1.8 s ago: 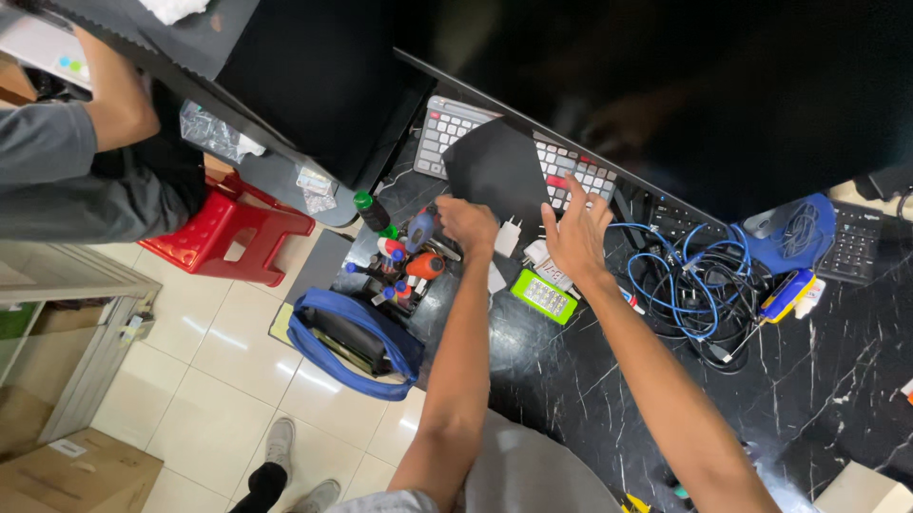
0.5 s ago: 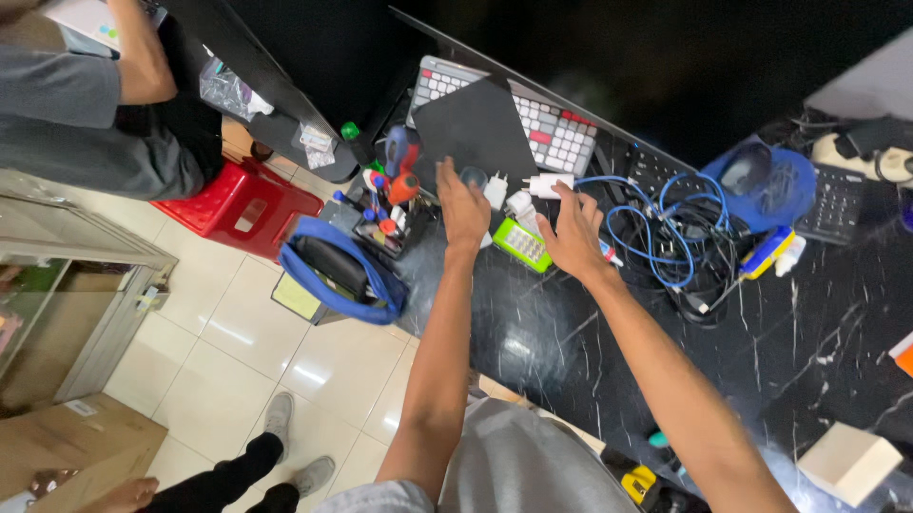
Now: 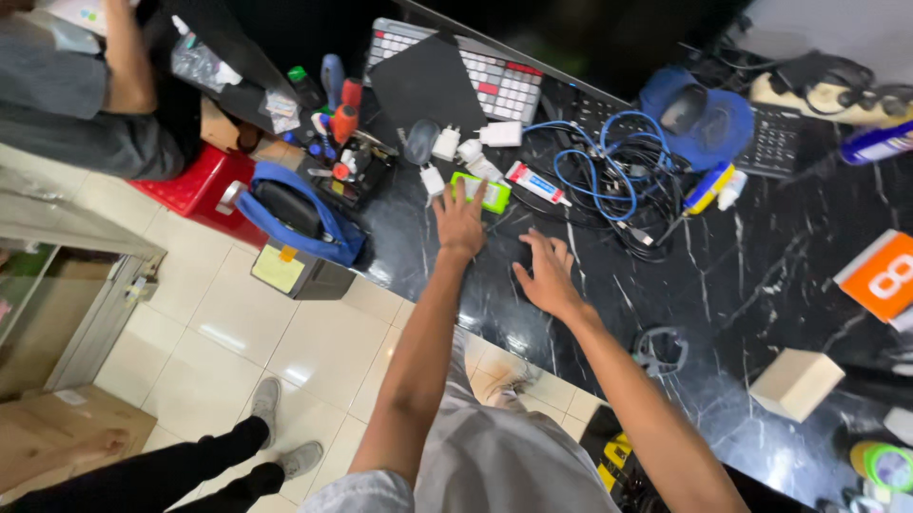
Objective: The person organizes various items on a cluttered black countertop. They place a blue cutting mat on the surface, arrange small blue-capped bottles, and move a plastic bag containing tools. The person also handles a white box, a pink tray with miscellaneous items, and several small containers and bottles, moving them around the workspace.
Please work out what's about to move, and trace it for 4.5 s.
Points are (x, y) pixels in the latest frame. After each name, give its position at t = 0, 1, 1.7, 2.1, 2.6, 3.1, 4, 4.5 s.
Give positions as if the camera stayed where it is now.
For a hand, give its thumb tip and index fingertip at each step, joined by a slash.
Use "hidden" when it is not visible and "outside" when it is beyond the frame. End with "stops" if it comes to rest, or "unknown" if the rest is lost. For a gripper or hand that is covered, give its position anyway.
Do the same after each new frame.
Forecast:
green LED lamp: (482, 192) (484, 232) (454, 184) (475, 216) (471, 220) (458, 208) stops
small white charger: (432, 180) (432, 180) (432, 180) (432, 180) (424, 184) (431, 201) (410, 191) (415, 181)
large white charger: (501, 134) (501, 134) (501, 134) (501, 134) (501, 134) (501, 134) (492, 121) (437, 155)
left hand: (483, 226)/(484, 181) (486, 214)/(493, 210) (478, 185)/(448, 161) (467, 217)/(460, 190) (434, 196)/(416, 183) (436, 213)/(431, 192) (415, 197)/(412, 178) (421, 187)/(415, 171)
right hand: (517, 264)/(521, 238) (502, 205)/(489, 206) (478, 178)/(468, 187) (465, 196)/(472, 202) (456, 208)/(470, 209) (453, 202)/(468, 192) (484, 136)/(496, 102) (432, 172)/(434, 148)

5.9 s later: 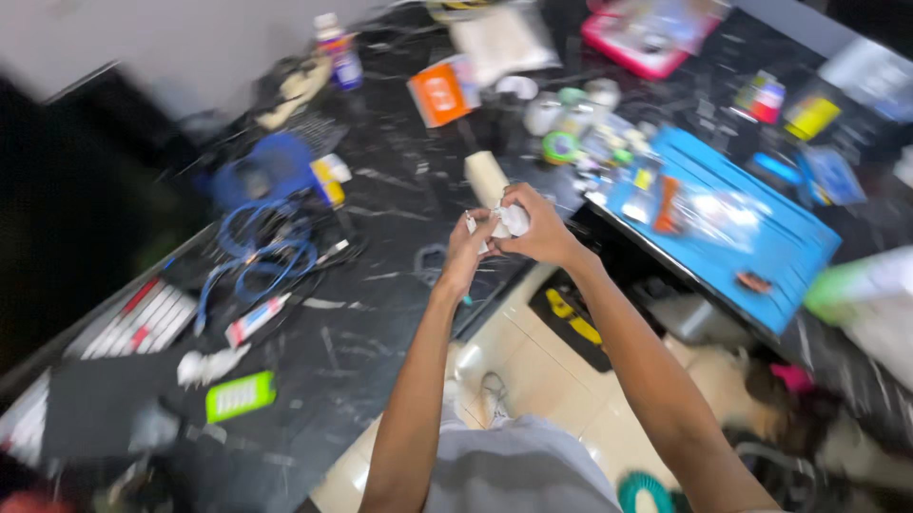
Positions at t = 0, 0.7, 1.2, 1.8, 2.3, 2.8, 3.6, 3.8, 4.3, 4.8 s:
small white charger: (474, 228) (704, 312) (835, 354) outside hidden hidden hidden hidden hidden hidden
white two-pin charger: (498, 225) (731, 330) (878, 377) outside outside outside outside outside outside outside
large white charger: (515, 218) (753, 350) (903, 416) outside outside outside outside outside outside outside
left hand: (496, 220)/(493, 214) (739, 336)/(720, 337) (866, 366)/(850, 368) outside outside outside outside outside outside outside
right hand: (496, 243)/(504, 206) (701, 345)/(747, 335) (854, 402)/(882, 391) outside outside outside outside outside outside outside

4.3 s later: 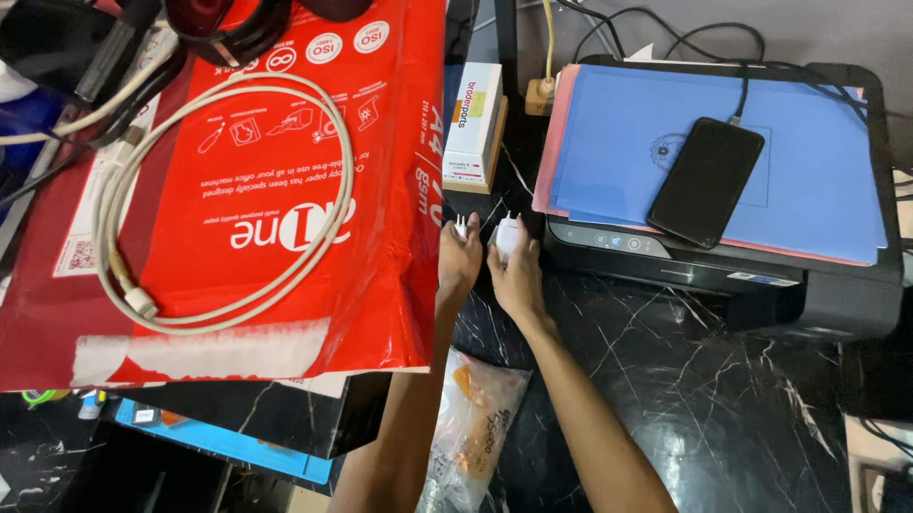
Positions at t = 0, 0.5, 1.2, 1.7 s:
white two-pin charger: (461, 229) (487, 240) (470, 232) (490, 204)
large white charger: (508, 237) (515, 227) (506, 203) (504, 188)
left hand: (470, 218)/(468, 239) (493, 248)/(497, 224) (476, 243)/(442, 219) (491, 221)/(484, 197)
right hand: (491, 249)/(517, 219) (496, 239)/(523, 210) (485, 218)/(521, 199) (491, 244)/(515, 199)

